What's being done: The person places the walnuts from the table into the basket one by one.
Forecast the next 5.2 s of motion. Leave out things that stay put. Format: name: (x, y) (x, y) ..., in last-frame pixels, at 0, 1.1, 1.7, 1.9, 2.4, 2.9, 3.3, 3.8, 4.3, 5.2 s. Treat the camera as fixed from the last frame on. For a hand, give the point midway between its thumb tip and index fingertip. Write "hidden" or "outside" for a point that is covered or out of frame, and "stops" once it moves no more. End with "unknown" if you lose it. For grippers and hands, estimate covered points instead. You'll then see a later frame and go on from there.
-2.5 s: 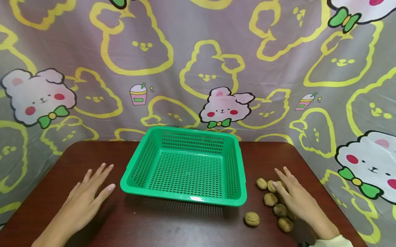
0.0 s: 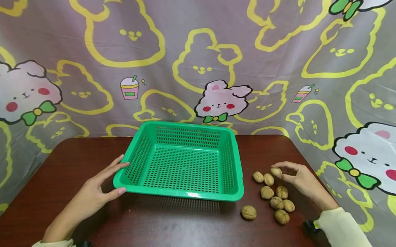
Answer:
small pale walnut: (276, 172) (206, 140) (164, 153) (157, 160) (150, 174) stops
right hand: (274, 171) (204, 141) (161, 154) (154, 161) (147, 176) (147, 178) (162, 160) (212, 155) (261, 169) (283, 191)

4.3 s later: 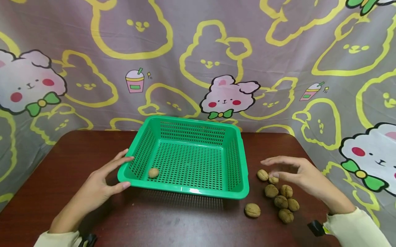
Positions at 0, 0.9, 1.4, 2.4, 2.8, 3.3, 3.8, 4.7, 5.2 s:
brown walnut: (286, 191) (287, 191) (286, 190) (283, 172) (265, 158) (234, 140) (193, 134) (161, 154) (157, 157)
right hand: (267, 168) (288, 191) (286, 189) (284, 172) (267, 157) (235, 139) (193, 132) (158, 152) (155, 156)

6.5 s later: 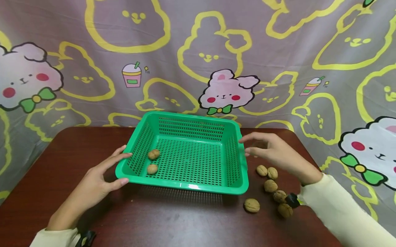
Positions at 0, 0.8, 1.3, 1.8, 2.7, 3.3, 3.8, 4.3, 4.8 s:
small tan walnut: (293, 202) (293, 202) (292, 201) (292, 201) (272, 166) (225, 138) (182, 127) (162, 140) (161, 138)
right hand: (241, 147) (294, 194) (290, 199) (290, 200) (273, 164) (225, 138) (181, 126) (160, 138) (158, 138)

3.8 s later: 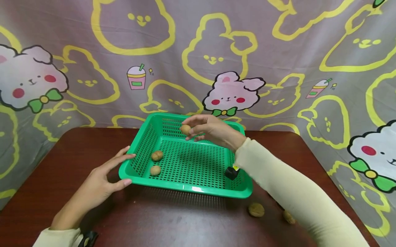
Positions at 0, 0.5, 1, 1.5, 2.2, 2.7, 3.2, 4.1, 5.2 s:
small tan walnut: (186, 129) (165, 141) stops
light tan walnut: (277, 177) (277, 177) (277, 177) (277, 177) (277, 177) (277, 177) (277, 177) (277, 177) (277, 166)
right hand: (185, 128) (164, 140) (161, 139) (160, 141) (180, 127) (250, 141) (278, 163) (276, 175) (275, 163)

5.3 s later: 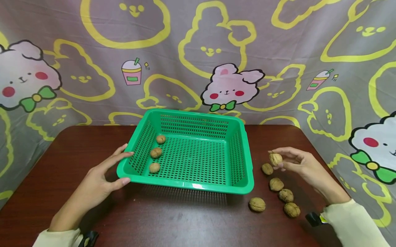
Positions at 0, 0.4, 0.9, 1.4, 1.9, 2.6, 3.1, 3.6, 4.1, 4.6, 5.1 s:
light tan walnut: (276, 159) (267, 151) (235, 138) (200, 134) (177, 142) (171, 165) (172, 168) stops
right hand: (275, 157) (265, 149) (232, 137) (198, 132) (175, 142) (169, 165) (170, 168) (171, 166) (179, 146) (229, 150) (279, 171)

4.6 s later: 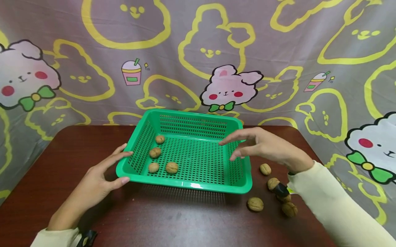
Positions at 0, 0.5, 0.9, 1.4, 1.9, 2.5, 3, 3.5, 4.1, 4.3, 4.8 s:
large brown walnut: (290, 209) (290, 209) (290, 209) (290, 210) (291, 211) (292, 215) (293, 207) (282, 184) (245, 151) (232, 143) (199, 133)
right hand: (228, 150) (277, 171) (296, 198) (297, 208) (294, 209) (291, 214) (294, 204) (281, 182) (243, 149) (231, 142) (197, 131)

